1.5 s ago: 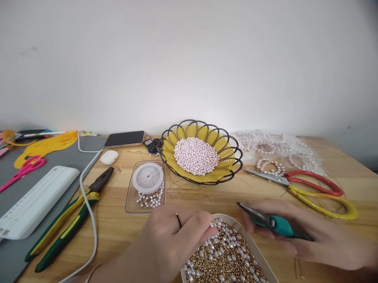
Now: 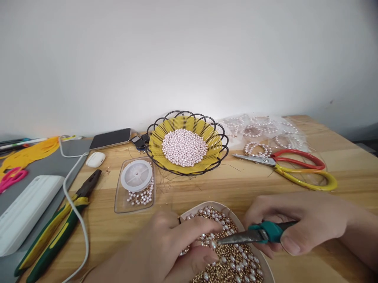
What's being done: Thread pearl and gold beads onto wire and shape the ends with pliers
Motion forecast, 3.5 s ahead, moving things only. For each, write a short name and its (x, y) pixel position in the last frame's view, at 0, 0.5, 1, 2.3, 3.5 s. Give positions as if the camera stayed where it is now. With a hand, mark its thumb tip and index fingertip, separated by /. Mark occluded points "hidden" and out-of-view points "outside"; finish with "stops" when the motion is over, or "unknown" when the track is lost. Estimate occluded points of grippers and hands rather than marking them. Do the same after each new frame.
teal-handled needle-nose pliers: (263, 233) (266, 236) (263, 234) (256, 226) (259, 229)
small wire piece with pearl and gold beads: (214, 244) (216, 250) (215, 245) (208, 230) (210, 236)
left hand: (217, 255)/(220, 231) (237, 282)/(220, 256) (229, 250)/(223, 260) (218, 230)/(215, 245) (213, 240)/(219, 247)
right hand: (295, 267)/(268, 251) (300, 263)/(274, 257) (295, 264)/(275, 256) (272, 243)/(248, 244) (276, 249)/(250, 247)

